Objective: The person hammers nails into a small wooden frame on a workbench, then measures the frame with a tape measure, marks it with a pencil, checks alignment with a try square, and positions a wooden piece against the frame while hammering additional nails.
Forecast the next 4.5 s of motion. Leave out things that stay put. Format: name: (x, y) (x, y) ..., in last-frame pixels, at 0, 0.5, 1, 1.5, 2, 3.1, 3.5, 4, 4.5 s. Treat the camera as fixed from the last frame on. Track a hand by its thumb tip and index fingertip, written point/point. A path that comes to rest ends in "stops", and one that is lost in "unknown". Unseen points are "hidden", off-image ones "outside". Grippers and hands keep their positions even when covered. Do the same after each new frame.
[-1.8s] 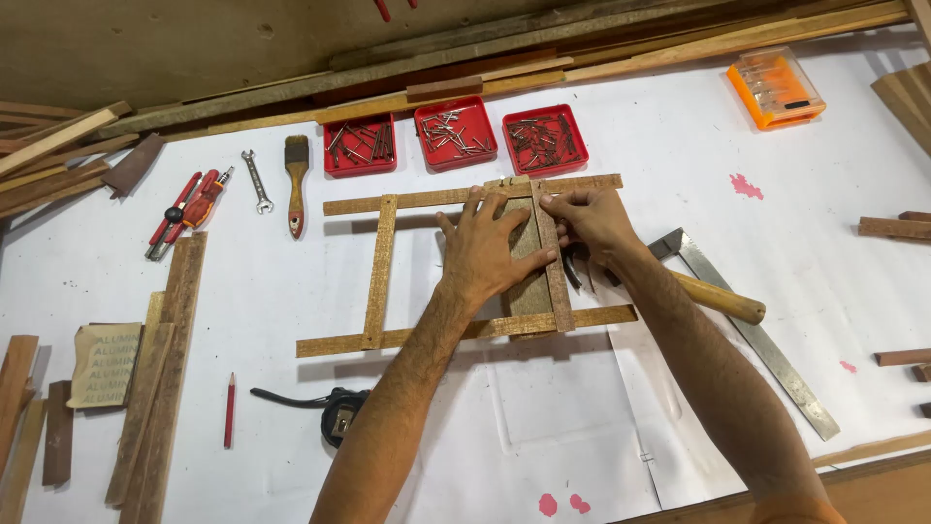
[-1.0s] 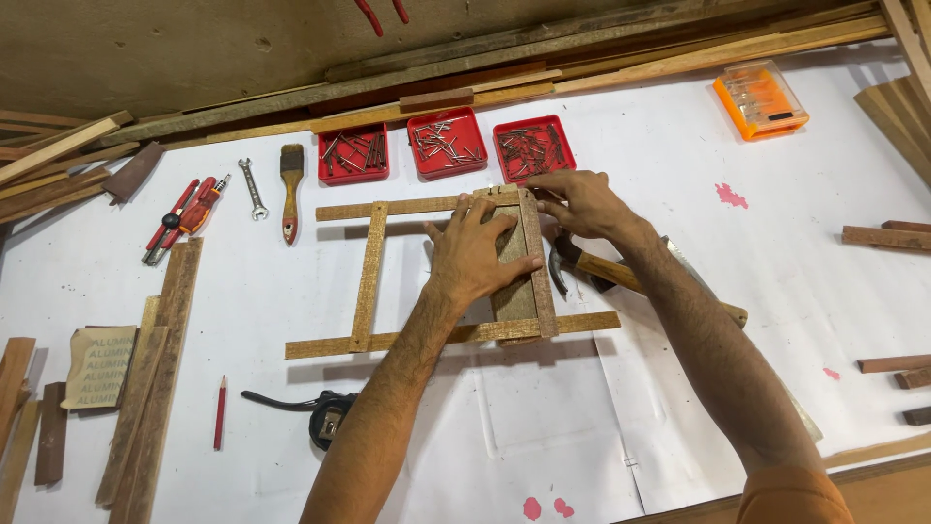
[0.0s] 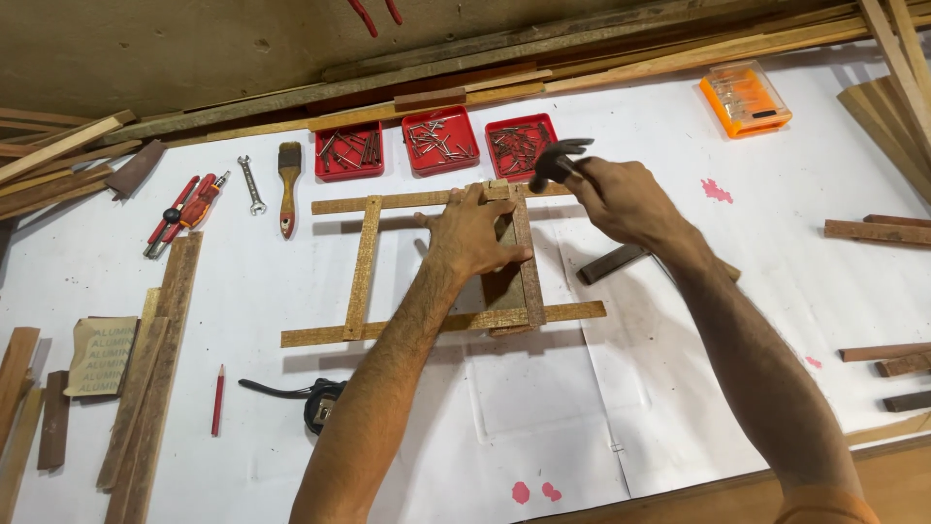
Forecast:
claw hammer with wooden handle: (599, 186) (574, 161) (569, 155) (568, 153) (562, 181) (565, 190) (566, 173) (566, 162) (563, 178)
right hand: (574, 183)/(576, 195) (550, 159)/(554, 167) (545, 155)/(548, 159) (543, 150)/(547, 161) (538, 176)/(543, 180) (540, 185)/(544, 189) (549, 174)/(548, 183) (543, 159)/(545, 163) (538, 174)/(539, 180)

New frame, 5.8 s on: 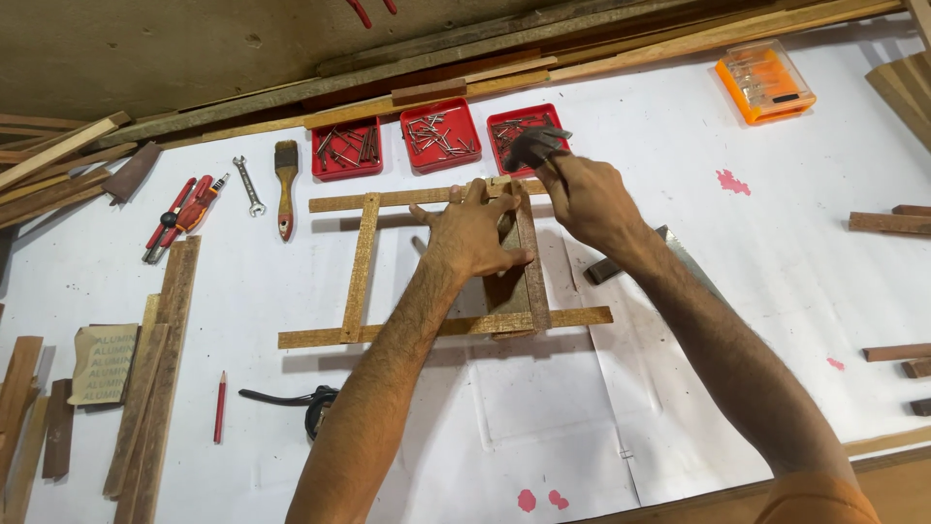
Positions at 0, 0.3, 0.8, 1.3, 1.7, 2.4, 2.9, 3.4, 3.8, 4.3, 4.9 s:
claw hammer with wooden handle: (573, 176) (568, 181) (570, 185) (568, 188) (574, 188) (589, 187) (698, 264) (683, 265) stops
left hand: (533, 260)/(511, 205) (530, 262)/(512, 205) (533, 263)/(514, 204) (533, 264)/(514, 204) (530, 264)/(515, 205) (536, 263)/(517, 207) (550, 283)/(544, 242) (545, 347)/(545, 309) (543, 341)/(539, 308) (535, 339)/(538, 309) (546, 338)/(544, 304)
right hand: (545, 172)/(549, 178) (542, 179)/(544, 186) (545, 182)/(549, 190) (537, 185)/(539, 194) (544, 186)/(552, 195) (562, 181)/(561, 181) (633, 240)/(645, 218) (621, 244)/(634, 219) (585, 270)/(589, 259) (571, 327)/(572, 327) (577, 317)/(577, 318)

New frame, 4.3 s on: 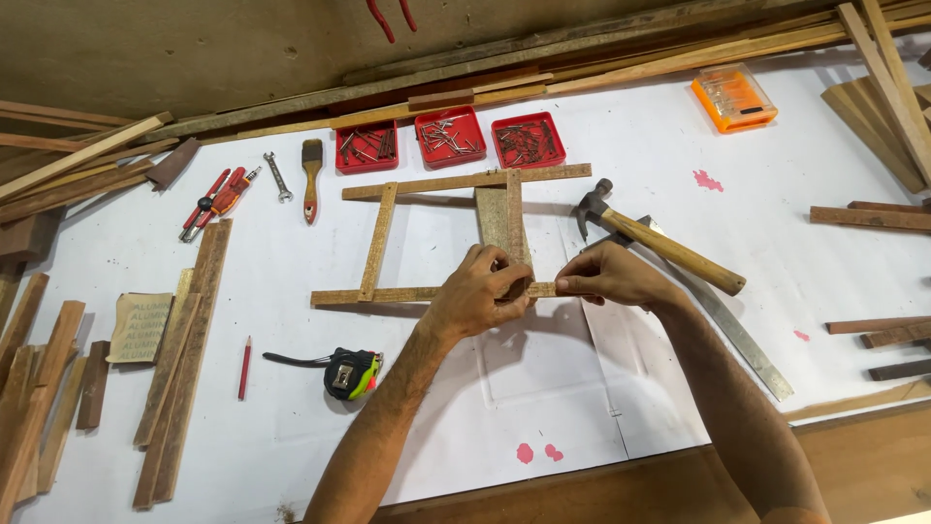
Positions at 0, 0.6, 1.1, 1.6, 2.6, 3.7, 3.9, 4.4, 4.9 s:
ladder-shaped wooden frame: (448, 239) (448, 243) (436, 232) (408, 217) (406, 206) (404, 206) (403, 206) (406, 202) (395, 200)
thick wooden block: (498, 233) (498, 233) (481, 224) (454, 205) (453, 224) (446, 227) (447, 227) (448, 223) (448, 216)
left hand: (526, 300)/(529, 275) (536, 299)/(534, 270) (524, 283)/(520, 254) (492, 266)/(486, 244) (465, 289)/(461, 277) (431, 296)/(429, 287) (430, 294)/(430, 284) (432, 292)/(429, 282) (284, 345)/(277, 335)
right hand: (558, 289)/(560, 293) (563, 282)/(564, 286) (551, 256)/(552, 266) (526, 213)/(508, 228) (498, 253)/(472, 264) (471, 282)/(458, 280) (469, 282)/(455, 284) (465, 281)/(464, 274) (368, 308)/(363, 298)

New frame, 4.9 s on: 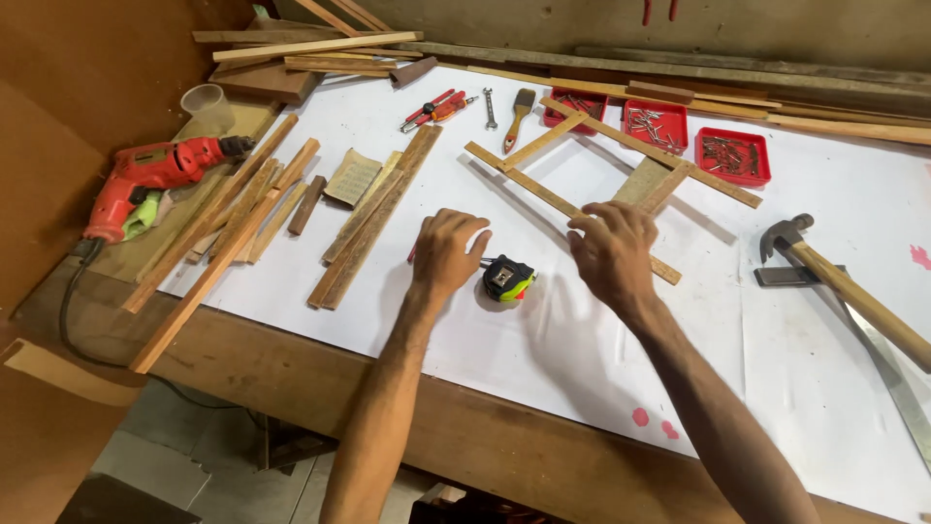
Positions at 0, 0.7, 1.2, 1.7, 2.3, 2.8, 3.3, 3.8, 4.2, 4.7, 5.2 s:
black and neon green tape measure: (508, 279) (508, 279) (508, 279) (508, 279) (536, 281) (620, 254) (622, 235) (595, 235) stops
red pencil: (413, 253) (408, 244) (405, 238) (446, 226) (588, 220) (628, 241) (666, 262) (704, 282) (700, 282) (698, 283) (707, 268)
left hand: (489, 237)/(489, 227) (421, 243)/(405, 240) (411, 239)/(400, 230) (440, 246)/(415, 227) (551, 308)/(548, 261) (635, 271)/(632, 254) (650, 265)/(645, 239) (618, 254)/(608, 241) (614, 253)/(613, 238) (612, 248)/(609, 240) (614, 246)/(609, 238)
right hand: (572, 238)/(573, 227) (425, 232)/(415, 228) (434, 238)/(422, 228) (463, 232)/(466, 221) (594, 236)/(586, 227) (668, 245)/(659, 241) (679, 261)/(674, 275) (686, 295)/(695, 314) (678, 295)/(688, 313) (672, 295)/(684, 308) (677, 275)/(682, 285)

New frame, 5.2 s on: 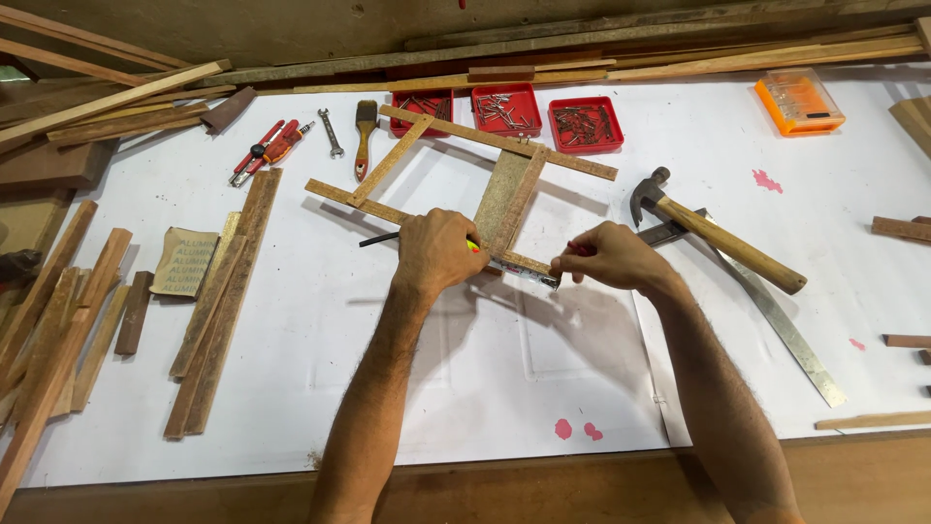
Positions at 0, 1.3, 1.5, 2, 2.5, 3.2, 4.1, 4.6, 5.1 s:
red pencil: (577, 250) (524, 243) (523, 244) (522, 249) (522, 249) (550, 222) (517, 237) stops
left hand: (483, 256)/(476, 248) (482, 265)/(470, 241) (482, 263)/(474, 242) (481, 257)/(462, 239) (465, 256)/(458, 251) (463, 256)/(460, 252) (468, 261)/(462, 252) stops
right hand: (553, 266)/(561, 271) (503, 243)/(524, 261) (498, 239)/(535, 265) (495, 242)/(529, 279) (493, 243)/(534, 277) (525, 206)/(538, 223) (498, 242)/(500, 244) (499, 238)/(501, 245) (495, 245)/(497, 247)

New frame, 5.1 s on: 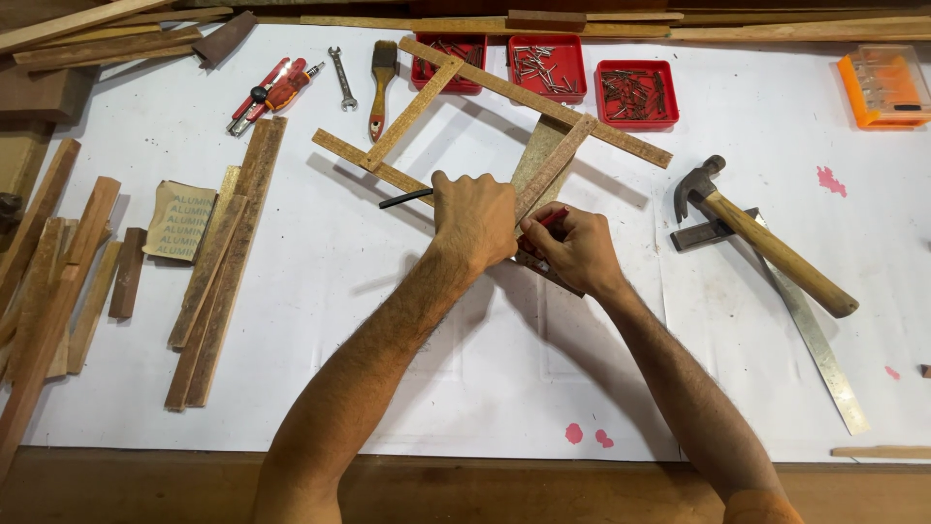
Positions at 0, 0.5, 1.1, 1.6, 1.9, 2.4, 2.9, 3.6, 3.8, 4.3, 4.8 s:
ladder-shaped wooden frame: (480, 147) (482, 147) (483, 146) (478, 137) (481, 138) (472, 138) (476, 139) (498, 156) (498, 159) (498, 155) (505, 153)
black and neon green tape measure: hidden hidden (501, 240) (485, 274) (450, 298) (427, 289) stops
red pencil: (550, 221) (548, 220) (568, 206) (570, 246) (557, 258) (536, 262) (538, 267) (625, 237) (627, 243) (619, 249) (612, 259)
left hand: (498, 236)/(490, 227) (500, 237)/(488, 229) (497, 234)/(488, 225) (504, 284)/(490, 255) (477, 305)/(459, 281) (455, 299)/(436, 265) (451, 230)/(467, 194) (526, 253)/(532, 221) (533, 261)/(541, 225) (532, 256)/(537, 226) (525, 257)/(533, 234)
right hand: (528, 224)/(528, 226) (529, 224)/(529, 225) (551, 206)/(543, 210) (538, 250)/(541, 242) (522, 259)/(528, 253) (497, 274)/(514, 261) (503, 279)/(519, 264) (601, 267)/(604, 256) (603, 268)/(602, 254) (595, 277)/(591, 255) (588, 288)/(584, 268)

